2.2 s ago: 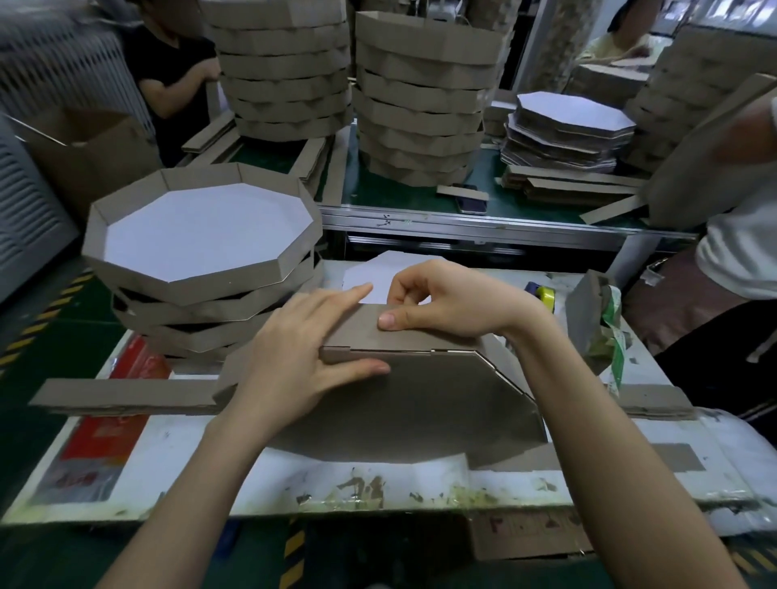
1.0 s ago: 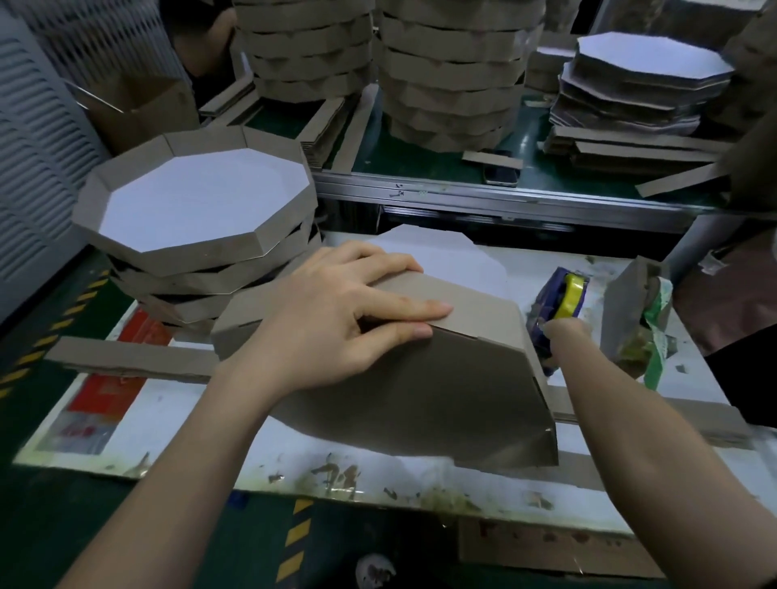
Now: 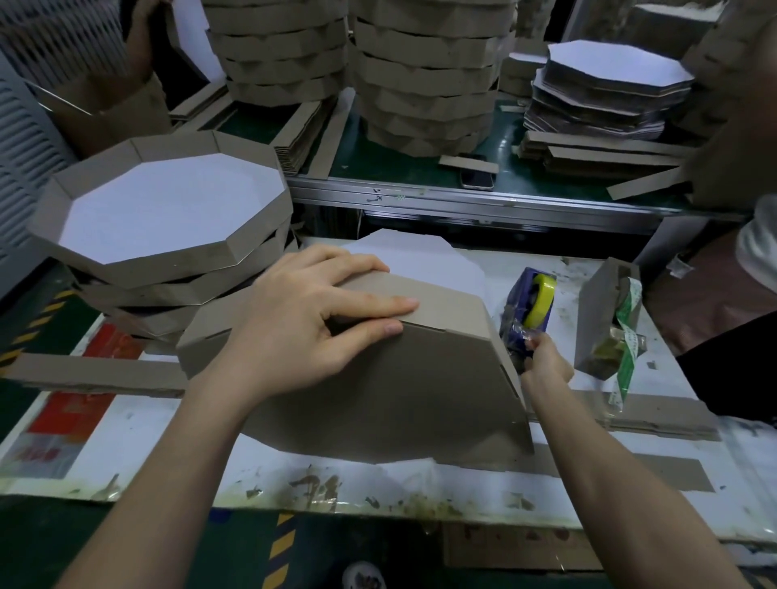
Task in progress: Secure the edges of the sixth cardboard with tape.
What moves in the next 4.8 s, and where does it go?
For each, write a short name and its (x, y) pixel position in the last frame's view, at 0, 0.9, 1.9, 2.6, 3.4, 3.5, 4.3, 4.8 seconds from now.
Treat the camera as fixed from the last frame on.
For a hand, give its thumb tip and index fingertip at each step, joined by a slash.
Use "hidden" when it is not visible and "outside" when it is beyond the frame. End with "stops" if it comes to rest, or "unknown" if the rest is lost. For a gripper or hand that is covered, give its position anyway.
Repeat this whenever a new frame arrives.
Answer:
octagonal cardboard tray: (367, 374) (345, 373) (287, 393) (253, 413) (256, 416) (257, 414) (285, 392) (295, 392)
piece of clear tape: hidden (537, 356) (386, 222) (300, 335) (296, 355) (299, 351) hidden hidden
left hand: (399, 318)/(415, 296) (359, 319)/(378, 298) (287, 328)/(305, 297) (272, 351)/(275, 271) (264, 348)/(312, 311) (262, 349)/(310, 312) (300, 336)/(327, 277) (409, 352)/(402, 259)
right hand: (523, 341)/(527, 347) (536, 360)/(536, 367) (388, 212)/(392, 219) (337, 351)/(291, 354) (330, 375)/(274, 386) (328, 373)/(275, 381) (447, 290)/(406, 306) (406, 279)/(393, 312)

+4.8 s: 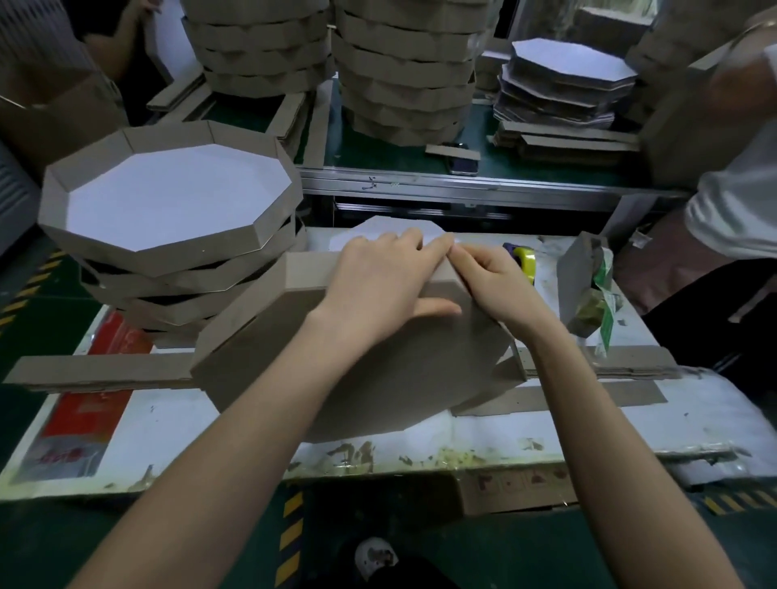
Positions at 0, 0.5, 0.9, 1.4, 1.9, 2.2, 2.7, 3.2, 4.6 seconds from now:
octagonal cardboard tray: (358, 350) (380, 353) (375, 358) (398, 346) (430, 327) (439, 323) (435, 320) (427, 318) (399, 337)
left hand: (467, 300)/(448, 225) (355, 313)/(341, 240) (388, 314)/(402, 277) (436, 288)/(452, 271) (476, 262)/(486, 253) (481, 259)/(489, 247) (474, 256)/(481, 244) (468, 254)/(476, 244) (406, 275)/(416, 252)
right hand: (448, 244)/(435, 275) (413, 263)/(429, 287) (414, 278)/(407, 292) (482, 224)/(470, 231) (519, 298)/(529, 299) (515, 298)/(527, 306) (527, 294)/(530, 301) (530, 302)/(522, 310) (537, 316)/(533, 326)

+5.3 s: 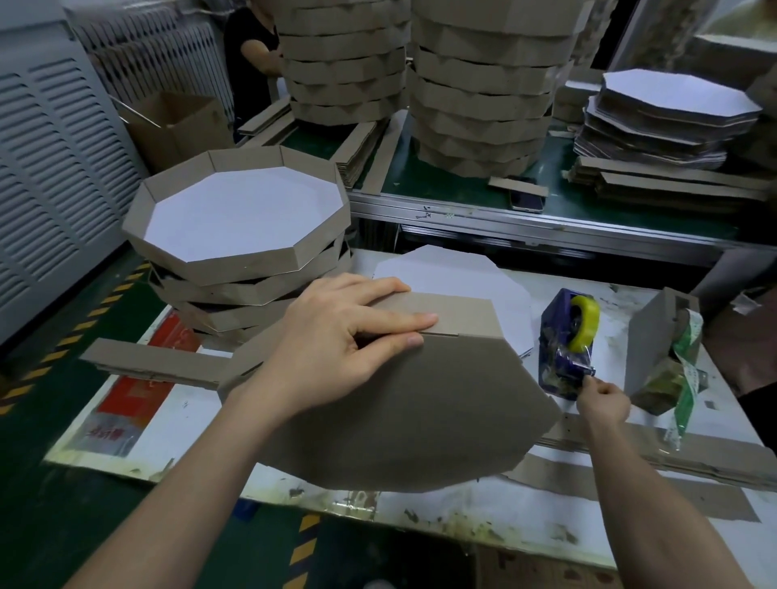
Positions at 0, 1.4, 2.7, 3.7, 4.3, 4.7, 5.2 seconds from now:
octagonal cardboard tray: (395, 392) (348, 409) (341, 412) (339, 413) (352, 406) (357, 403) (413, 416)
piece of clear tape: (588, 373) (397, 331) (391, 343) (390, 353) hidden hidden hidden
left hand: (416, 331)/(431, 308) (384, 352)/(382, 256) (378, 353)/(375, 266) (373, 348)/(404, 311) (414, 340)/(393, 316) (464, 374)/(460, 271) (447, 374)/(453, 298)
right hand: (588, 380)/(584, 393) (411, 322)/(371, 309) (406, 343)/(372, 328) (398, 338)/(380, 364) (459, 322)/(437, 362) (472, 311)/(466, 333) (493, 317)/(516, 361)

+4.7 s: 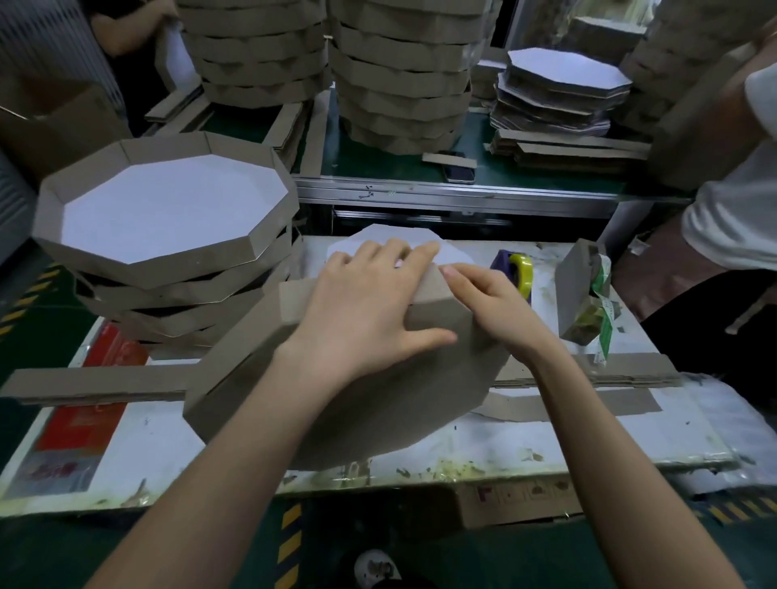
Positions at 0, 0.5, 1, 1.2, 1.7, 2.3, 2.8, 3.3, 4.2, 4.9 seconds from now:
octagonal cardboard tray: (352, 370) (414, 367) (374, 374) (366, 376) (367, 378) (416, 360) (445, 335) (439, 335) (428, 337) (367, 379)
piece of clear tape: hidden hidden hidden hidden hidden hidden hidden hidden (530, 320) (400, 216)
left hand: (452, 323)/(433, 233) (445, 320)/(433, 257) (385, 336)/(371, 274) (381, 343)/(365, 275) (384, 334)/(382, 279) (463, 297)/(468, 279) (498, 276)/(498, 264) (485, 268)/(486, 256) (470, 272)/(473, 260) (381, 308)/(378, 273)
right hand: (443, 271)/(437, 293) (470, 269)/(490, 305) (398, 285)/(403, 301) (399, 282)/(401, 296) (395, 293)/(401, 307) (524, 284)/(524, 287) (518, 312)/(524, 312) (518, 295)/(522, 303) (540, 321)/(525, 332) (396, 226)/(401, 188)

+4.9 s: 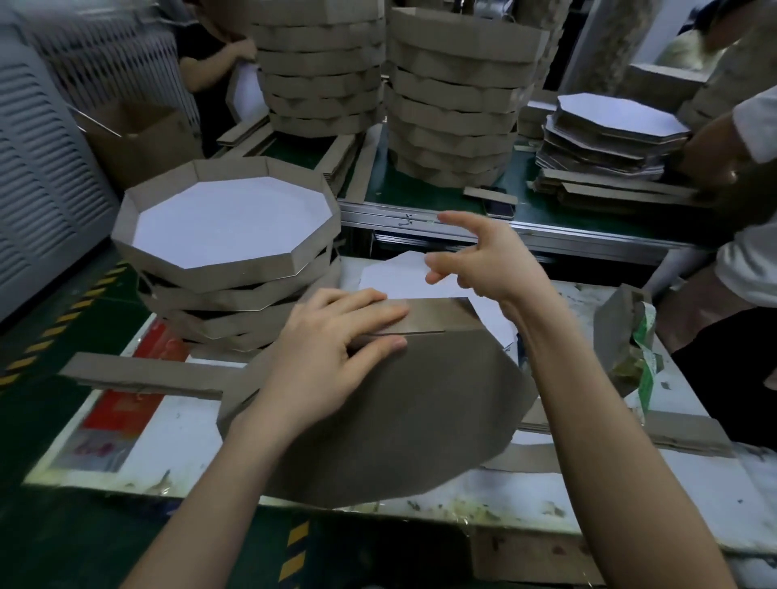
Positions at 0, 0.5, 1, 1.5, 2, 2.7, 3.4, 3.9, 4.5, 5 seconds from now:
octagonal cardboard tray: (382, 401) (362, 415) (366, 422) (365, 417) (383, 400) (429, 373) (421, 370) (415, 373) (406, 380) (401, 377)
piece of clear tape: (432, 247) (427, 311) (445, 334) (430, 338) hidden hidden hidden hidden hidden hidden
piece of clear tape: hidden hidden hidden hidden hidden hidden hidden (561, 367) (564, 367) (554, 349)
left hand: (403, 333)/(404, 299) (398, 350)/(392, 285) (397, 345)/(429, 297) (400, 338)/(419, 309) (439, 328)/(430, 304) (489, 310)/(475, 288) (477, 306)/(468, 284) (459, 309)/(455, 284) (444, 320)/(440, 293) (501, 344)/(475, 283)
right hand: (426, 256)/(436, 221) (434, 315)/(426, 293) (431, 344)/(432, 307) (419, 351)/(454, 280) (520, 297)/(539, 255) (548, 349)/(558, 354) (555, 354)/(551, 367) (562, 372)/(560, 386) (569, 370)/(566, 382) (575, 343)/(564, 345)

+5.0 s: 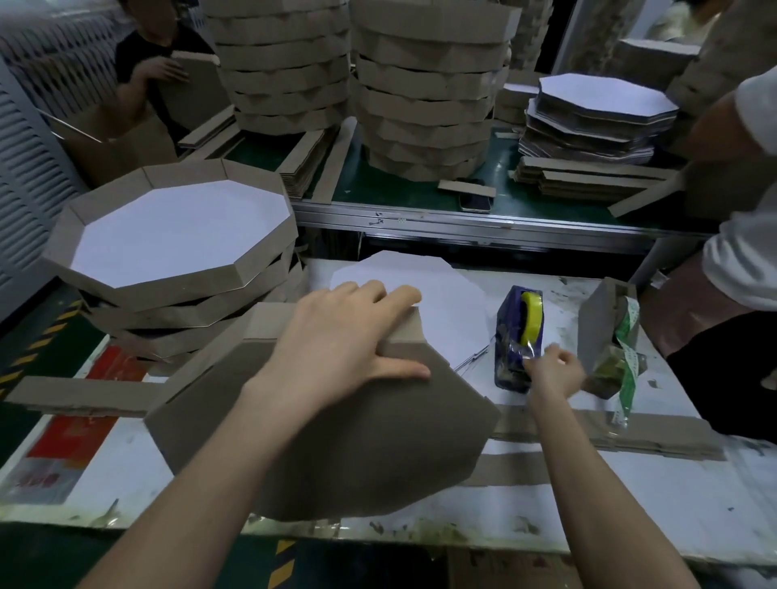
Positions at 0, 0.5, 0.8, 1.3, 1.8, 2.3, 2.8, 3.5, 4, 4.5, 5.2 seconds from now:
octagonal cardboard tray: (325, 410) (352, 435) (305, 456) (286, 470) (270, 471) (274, 465) (284, 463) (283, 462) (269, 455) (277, 458) (277, 467)
piece of clear tape: (529, 353) hidden hidden hidden (299, 343) (308, 361) (361, 283) (347, 295) (316, 284) (334, 307) (330, 300)
left hand: (437, 368)/(415, 297) (342, 405)/(325, 314) (296, 426)/(288, 308) (316, 430)/(317, 328) (258, 332)/(306, 339) (288, 361)/(293, 377) (327, 411)/(344, 335) (297, 412)/(316, 341) (271, 412)/(274, 381) (285, 406)/(297, 366) (292, 414)/(298, 344)
right hand: (551, 347)/(539, 350) (386, 335)/(359, 313) (358, 358)/(340, 276) (303, 369)/(284, 279) (324, 320)/(309, 340) (309, 363)/(314, 372) (382, 279)/(385, 309) (347, 339)/(349, 319) (327, 334)/(334, 314) (335, 347)/(339, 332) (335, 345)/(345, 332)

